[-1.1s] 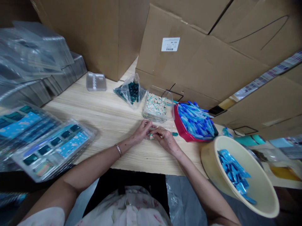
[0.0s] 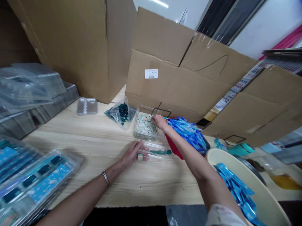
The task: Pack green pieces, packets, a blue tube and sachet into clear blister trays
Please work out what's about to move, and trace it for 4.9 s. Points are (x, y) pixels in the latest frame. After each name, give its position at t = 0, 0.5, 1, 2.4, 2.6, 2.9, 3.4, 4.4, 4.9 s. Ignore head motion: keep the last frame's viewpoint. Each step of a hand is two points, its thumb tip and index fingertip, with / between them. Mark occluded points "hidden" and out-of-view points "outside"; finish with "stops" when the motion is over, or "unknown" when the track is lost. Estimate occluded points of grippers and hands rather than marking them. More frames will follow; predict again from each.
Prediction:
clear blister tray: (151, 155) (150, 150) (150, 155) (148, 157) (152, 157) (153, 155) (149, 154) (153, 158) (142, 148)
small white-green packet: (140, 157) (140, 157) (140, 157) (140, 157) (140, 157) (140, 157) (140, 157) (140, 157) (126, 151)
small white-green packet: hidden (153, 116) (142, 154) hidden hidden hidden (153, 163) (153, 163) (142, 159)
blue patterned sachet: hidden hidden hidden hidden (225, 171) (218, 157) (164, 166) (164, 166) (159, 163)
blue tube: hidden hidden hidden hidden hidden hidden hidden (153, 148) (143, 138)
left hand: (143, 141)/(144, 145) (141, 140)/(142, 143) (141, 140)/(143, 142) (146, 145)/(147, 145) (146, 144)/(146, 145) (144, 143)/(146, 145) (143, 142)/(144, 143) (146, 144)/(148, 147) (132, 138)/(135, 140)
right hand: (153, 120)/(152, 121) (152, 118)/(150, 119) (143, 153)/(142, 154) unknown

